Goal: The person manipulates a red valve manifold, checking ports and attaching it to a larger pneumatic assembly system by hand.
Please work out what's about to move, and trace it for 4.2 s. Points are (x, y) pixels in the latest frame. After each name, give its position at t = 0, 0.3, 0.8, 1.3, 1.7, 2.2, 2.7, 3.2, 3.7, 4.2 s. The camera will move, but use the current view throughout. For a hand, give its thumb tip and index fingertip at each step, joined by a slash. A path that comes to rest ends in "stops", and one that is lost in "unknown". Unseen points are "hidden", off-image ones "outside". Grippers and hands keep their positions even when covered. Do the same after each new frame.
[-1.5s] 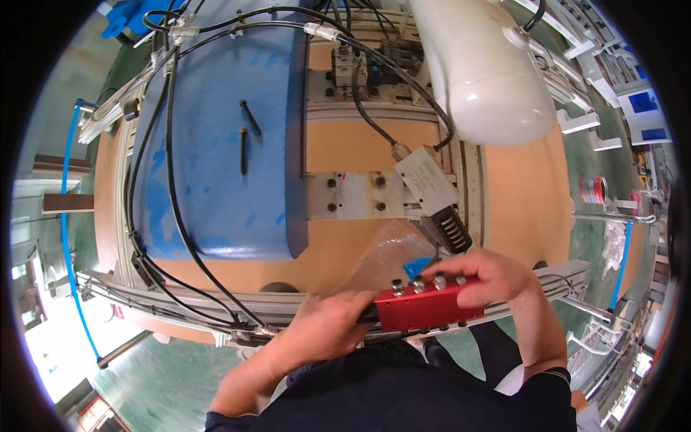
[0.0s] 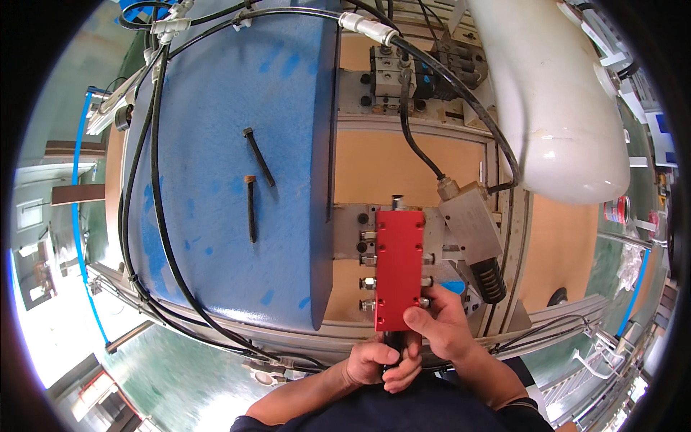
red valve manifold with black silencer: (398, 272) (401, 262) (400, 255) (401, 251) (401, 241) (403, 233) (401, 234) (409, 231) stops
left hand: (392, 355)/(415, 356) (401, 344)/(411, 338) (400, 323)/(401, 323) (398, 319)/(400, 318) (401, 310)/(399, 321) (401, 302)/(403, 307) (398, 288)/(408, 290) (410, 289)/(416, 277) (399, 295)/(403, 290) (393, 290)/(399, 289)
right hand: (409, 314)/(401, 292) (407, 297)/(401, 279) (409, 289)/(404, 272) (409, 286)/(404, 268) (411, 281)/(405, 269) (408, 280)/(405, 272) (409, 282)/(405, 275) (421, 279)/(416, 273) (412, 279)/(407, 271) (411, 279)/(408, 271)

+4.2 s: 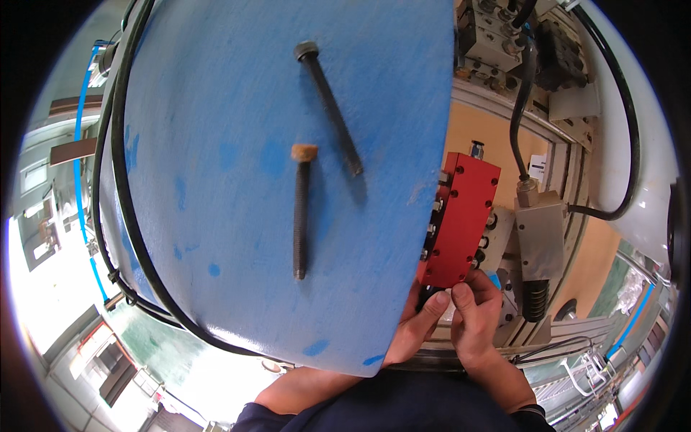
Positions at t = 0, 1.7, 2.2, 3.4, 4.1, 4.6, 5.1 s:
red valve manifold with black silencer: (460, 225) (468, 231) (462, 232) (455, 228) (459, 231) (455, 234) (455, 239)
left hand: (436, 294)/(438, 289) (461, 302)/(462, 285) (446, 303)/(448, 285) (446, 294)/(453, 289) (444, 296)/(455, 290) (441, 299)/(449, 293) (441, 301)/(450, 295)
right hand: (458, 285)/(453, 272) (469, 294)/(461, 279) (461, 295)/(457, 280) (457, 289)/(452, 275) (460, 291)/(456, 279) (452, 294)/(451, 280) (451, 296)/(450, 283)

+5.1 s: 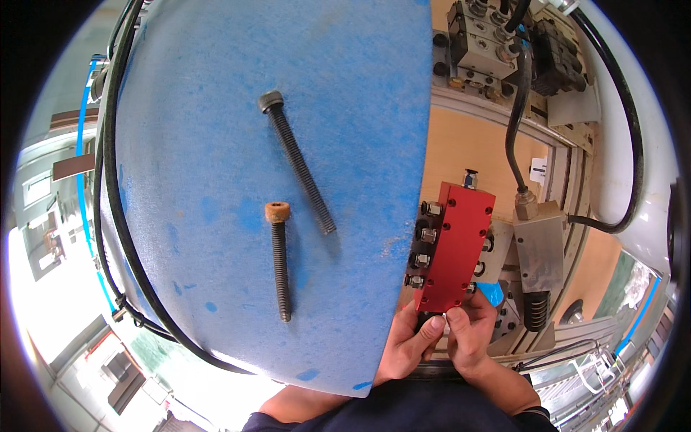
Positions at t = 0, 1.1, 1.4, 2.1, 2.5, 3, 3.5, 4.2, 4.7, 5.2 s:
red valve manifold with black silencer: (455, 251) (450, 237) (447, 227) (450, 223) (448, 229) (451, 234) (442, 229) (444, 239) (458, 237) (454, 235)
left hand: (440, 314)/(450, 306) (439, 279)/(436, 255) (438, 266)/(437, 246) (430, 264)/(441, 280) (433, 276)/(445, 286) (426, 283)/(441, 286) (427, 267)/(431, 264) (432, 290)/(434, 288) (446, 301)/(449, 294) (438, 297)/(444, 288)
right hand: (451, 308)/(451, 294) (473, 324)/(485, 294) (455, 300)/(452, 264) (456, 277)/(462, 231) (457, 292)/(460, 252) (457, 328)/(464, 307) (452, 333)/(458, 314) (443, 296)/(436, 283) (456, 302)/(448, 290) (449, 300)/(440, 287)

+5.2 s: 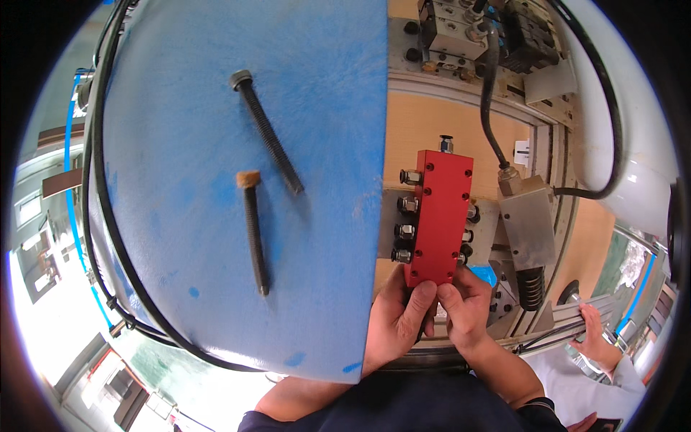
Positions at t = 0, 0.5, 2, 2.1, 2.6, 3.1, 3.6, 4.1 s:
red valve manifold with black silencer: (441, 220) (452, 235) (477, 426) (477, 429) outside outside outside (476, 423)
left hand: (429, 283)/(435, 274) (442, 302)/(440, 295) outside outside outside outside outside (432, 430)/(438, 428)
right hand: (440, 286)/(431, 274) (451, 313)/(442, 285) (418, 399)/(420, 386) (416, 399)/(417, 387) (391, 406)/(396, 394) (384, 409)/(389, 399) (386, 404)/(389, 391) outside/(391, 421)

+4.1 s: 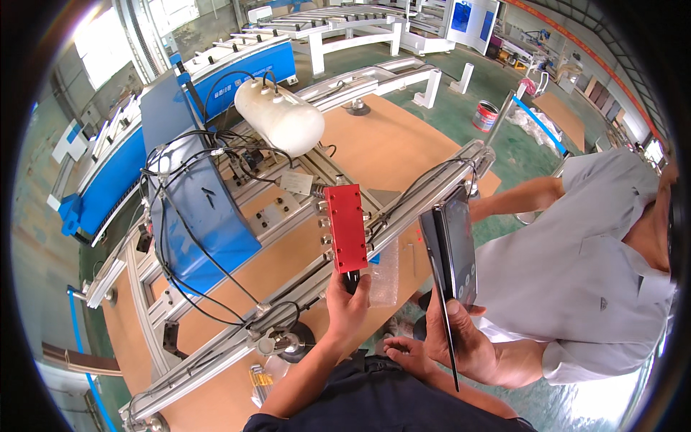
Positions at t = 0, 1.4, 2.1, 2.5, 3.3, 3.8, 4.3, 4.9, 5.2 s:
left hand: (363, 275)/(359, 267) (356, 272)/(350, 260) (373, 273)/(364, 261) (372, 271)/(363, 259) (372, 271)/(361, 259) (372, 273)/(362, 261) (371, 274)/(364, 263) (376, 279)/(368, 267) (376, 279)/(368, 268)
right hand: (403, 338)/(387, 338) (443, 301)/(411, 303) (397, 348)/(394, 339) stops

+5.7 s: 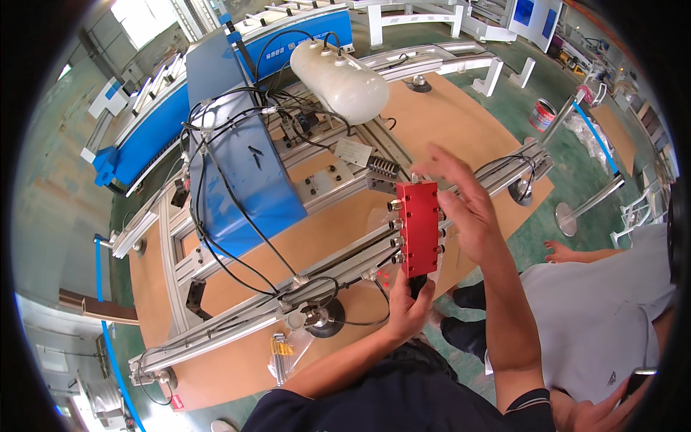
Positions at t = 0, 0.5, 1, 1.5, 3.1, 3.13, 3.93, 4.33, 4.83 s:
red valve manifold with black silencer: (419, 230) (412, 229) (393, 192) (395, 175) (454, 208) (452, 209) (424, 195) (428, 183) (468, 192)
left hand: (430, 283)/(426, 266) (424, 282)/(422, 265) (404, 253)/(412, 241) (404, 221)/(414, 226) (466, 279)/(471, 254) (464, 280)/(470, 255) (429, 198)/(443, 205) (451, 215)/(463, 220) (481, 273)/(492, 250)
right hand: (450, 197)/(439, 150) (444, 188)/(432, 147) (449, 276)/(443, 261) (420, 296)/(420, 278) (475, 316)/(466, 290) (473, 315)/(463, 289) (469, 275)/(468, 248) (486, 281)/(486, 269) (462, 286)/(469, 264)

